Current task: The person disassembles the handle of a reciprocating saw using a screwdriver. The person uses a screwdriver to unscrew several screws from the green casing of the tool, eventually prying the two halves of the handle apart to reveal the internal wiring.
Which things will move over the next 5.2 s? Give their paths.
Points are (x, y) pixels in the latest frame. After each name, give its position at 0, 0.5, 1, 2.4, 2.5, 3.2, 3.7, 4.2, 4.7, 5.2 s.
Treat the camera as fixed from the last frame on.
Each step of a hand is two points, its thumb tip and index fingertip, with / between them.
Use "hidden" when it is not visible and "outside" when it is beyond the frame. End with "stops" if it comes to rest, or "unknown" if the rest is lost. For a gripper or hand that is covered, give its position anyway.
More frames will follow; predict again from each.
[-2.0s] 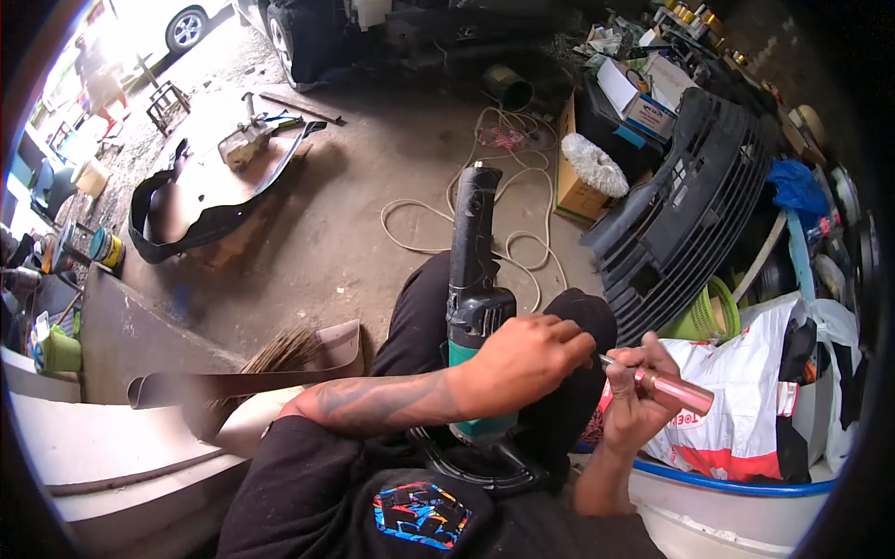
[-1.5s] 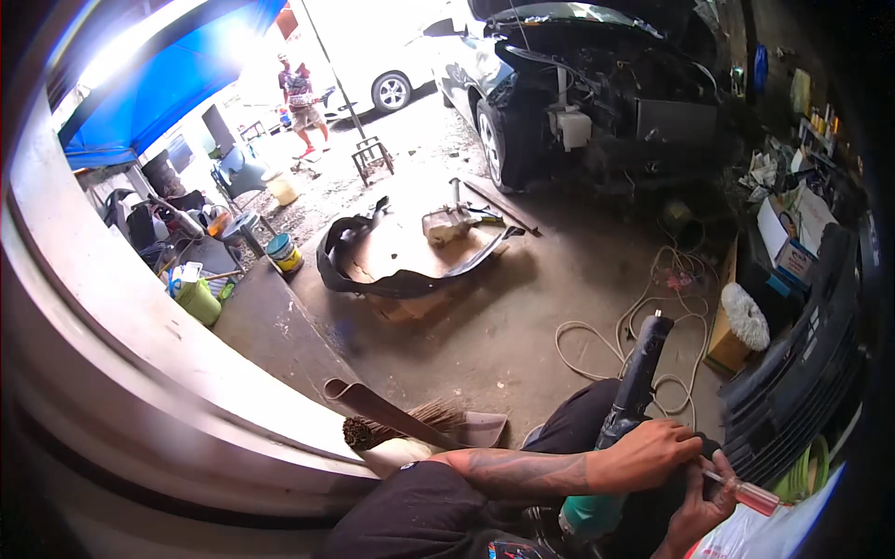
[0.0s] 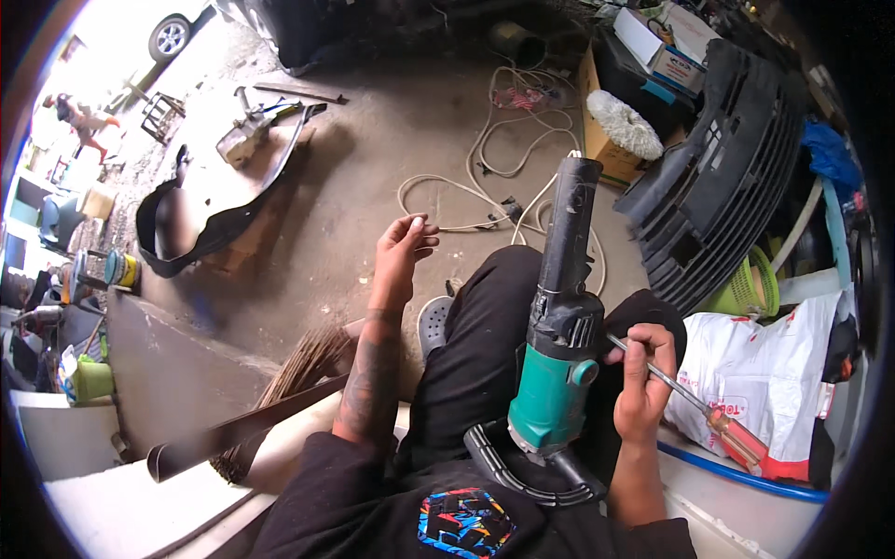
red-handled screwdriver: (699, 407) (687, 379) (687, 359) (688, 288) (691, 309) (672, 367) (670, 370) (655, 381) (660, 366) (708, 382)
green and black power tool: (562, 338) (562, 338) (525, 359) (510, 342) stops
black handle cover half: (566, 259) (566, 259) (446, 265) (500, 272) stops
left hand: (415, 220)/(423, 216) (471, 188)/(471, 163) (427, 220)/(453, 196) (398, 231)/(394, 194) (388, 233)/(378, 192) (618, 288)/(608, 214) (650, 382)/(685, 340) (648, 384)/(682, 350) (655, 379)/(689, 347) (612, 269)/(617, 169)
right hand: (630, 346)/(627, 331) (604, 340)/(629, 289) (611, 345)/(600, 323) (653, 304)/(638, 316) (637, 310)/(622, 307) (599, 341)/(602, 326) (583, 361)/(585, 332) (571, 378)/(585, 342) (558, 353)/(566, 335) (641, 355)/(639, 329)

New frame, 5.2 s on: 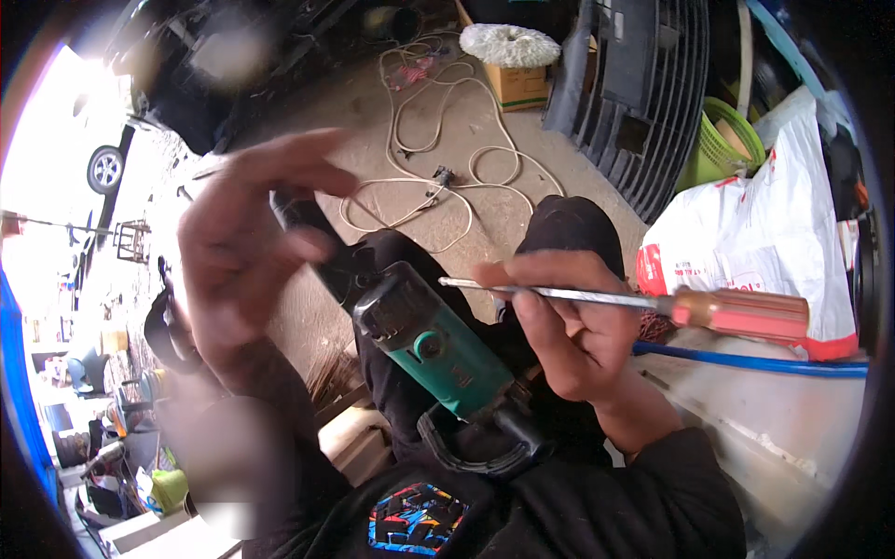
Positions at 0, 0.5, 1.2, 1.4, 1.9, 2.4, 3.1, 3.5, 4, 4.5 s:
red-handled screwdriver: (643, 302) (538, 382) (544, 406) (542, 207) (404, 232) (394, 226) (450, 155) (309, 90) (294, 140) (294, 129)
green and black power tool: (408, 321) (408, 321) (412, 323) (427, 314) (434, 307) (430, 308) (430, 314) (422, 316) (430, 307) (425, 313)
black handle cover half: (343, 268) (343, 268) (350, 261) (368, 249) (373, 245) (372, 245) (381, 239) (375, 240) (382, 247) (377, 252)
left hand: (346, 243)/(332, 138) (297, 256)/(292, 233) (299, 247)/(305, 210) (319, 223)/(360, 200) (328, 225)/(364, 196) (321, 225)/(372, 195) (337, 214)/(374, 196) (312, 261)/(319, 241) (309, 177)/(332, 147) (299, 186)/(329, 146)
right hand: (525, 297)/(507, 268) (419, 364)/(404, 349) (470, 383)/(439, 355) (475, 265)/(471, 261) (404, 330)/(439, 273) (399, 341)/(440, 268) (468, 177)/(437, 224) (325, 142)/(351, 171) (326, 224)/(352, 201) (323, 222)/(351, 179)

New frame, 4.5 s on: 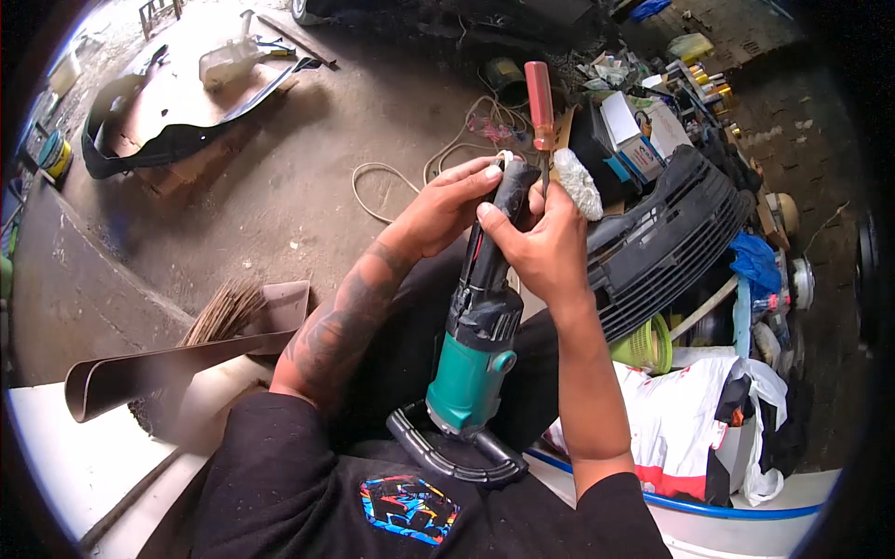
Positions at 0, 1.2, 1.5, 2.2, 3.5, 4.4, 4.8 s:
red-handled screwdriver: (544, 144) (549, 300) (569, 289) (600, 421) (615, 397) (615, 415) (624, 401)
green and black power tool: (481, 328) (483, 337) (484, 328) (484, 328) (485, 335) (475, 347) (475, 347)
black handle cover half: (492, 263) (503, 263) (500, 252) (500, 252) (515, 198) (510, 213) (510, 213)
left hand: (491, 167)/(516, 164) (510, 251)/(478, 256) (460, 230)/(448, 235) (449, 307)/(446, 296) (514, 303)/(543, 305) (508, 361)/(526, 358) (507, 356)/(516, 358)
right hand: (489, 210)/(527, 206) (507, 334)/(511, 319) (572, 305)/(539, 301) (540, 388)/(544, 373) (563, 379)/(581, 362) (562, 388)/(568, 361) (564, 379)/(574, 352)

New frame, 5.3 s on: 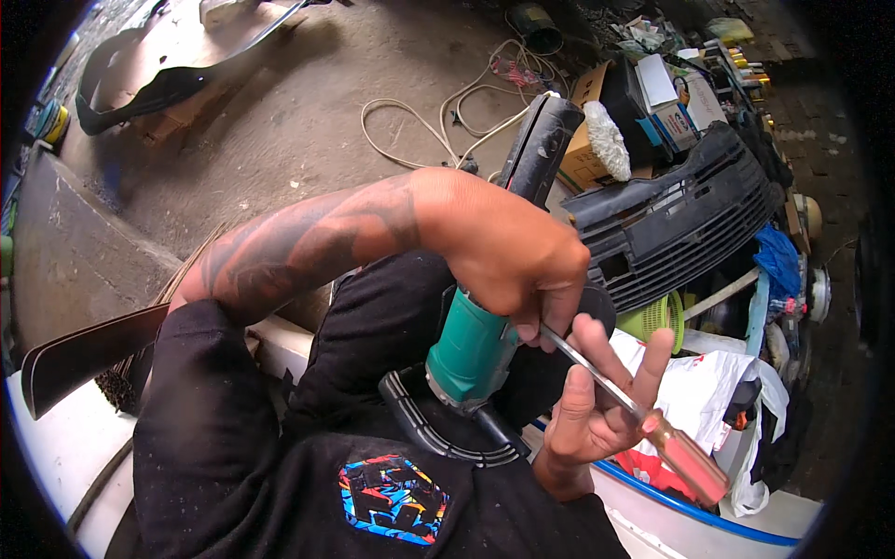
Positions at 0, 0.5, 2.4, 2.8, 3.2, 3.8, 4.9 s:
red-handled screwdriver: (636, 411) (629, 412) (623, 380) (602, 378) (607, 391) (628, 378) hidden
green and black power tool: (478, 321) (478, 321) (553, 306) (536, 324) (536, 324) (536, 324) (446, 279)
black handle cover half: (538, 154) (538, 154) (538, 154) (538, 154) (538, 154) (538, 154) (445, 187)
left hand: (518, 351)/(530, 337) (524, 333)/(536, 322) (552, 268)/(561, 268) (523, 296)/(537, 289) (528, 310)/(550, 299) (615, 203)/(618, 162) (416, 104)/(482, 153)
right hand: (571, 370)/(664, 323) (571, 363)/(655, 314) (590, 336)/(603, 328) (582, 340)/(607, 310) (579, 337)/(642, 292) (597, 334)/(637, 277) (618, 243)/(611, 238)

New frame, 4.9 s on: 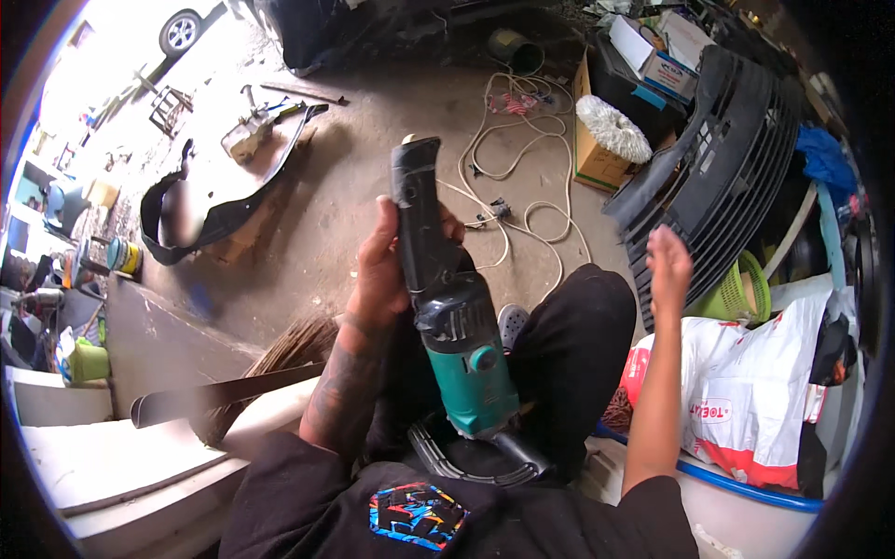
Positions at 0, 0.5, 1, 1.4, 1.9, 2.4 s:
green and black power tool: (456, 324) (478, 319) stops
black handle cover half: (427, 249) (508, 240) (609, 228) (595, 243) (594, 242) (589, 235)
left hand: (372, 196)/(443, 211) (443, 182)/(497, 211) (413, 194)/(487, 206) (449, 258)/(470, 228) (463, 270)/(471, 250) (436, 262)/(469, 236)
right hand: (657, 232)/(655, 229) (474, 330)/(509, 276) (561, 317)/(577, 250) (553, 324)/(559, 262) (540, 328)/(558, 255) (560, 322)/(554, 242)

